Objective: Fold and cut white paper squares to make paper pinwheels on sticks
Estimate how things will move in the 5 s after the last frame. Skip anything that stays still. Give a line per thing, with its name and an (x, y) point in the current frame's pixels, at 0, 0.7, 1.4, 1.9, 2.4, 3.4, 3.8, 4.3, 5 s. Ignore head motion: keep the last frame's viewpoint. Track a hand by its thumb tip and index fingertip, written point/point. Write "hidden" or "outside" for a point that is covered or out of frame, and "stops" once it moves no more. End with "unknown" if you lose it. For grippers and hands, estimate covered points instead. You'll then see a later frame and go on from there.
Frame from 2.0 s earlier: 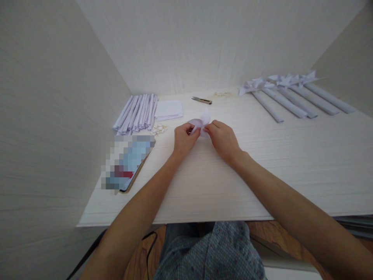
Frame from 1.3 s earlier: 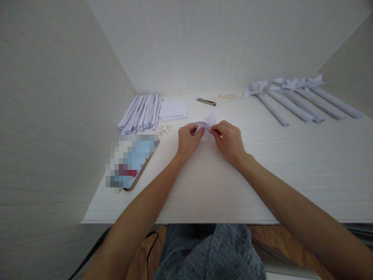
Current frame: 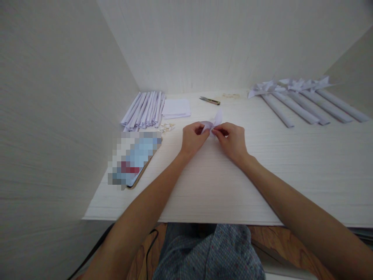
left hand: (208, 129)/(209, 132) (208, 130)/(209, 136) (211, 132)/(213, 132) (210, 132)/(215, 130) (209, 131)/(213, 129) (210, 131)/(213, 128) (210, 131)/(213, 129) (211, 132)/(214, 125) (209, 131)/(215, 125)

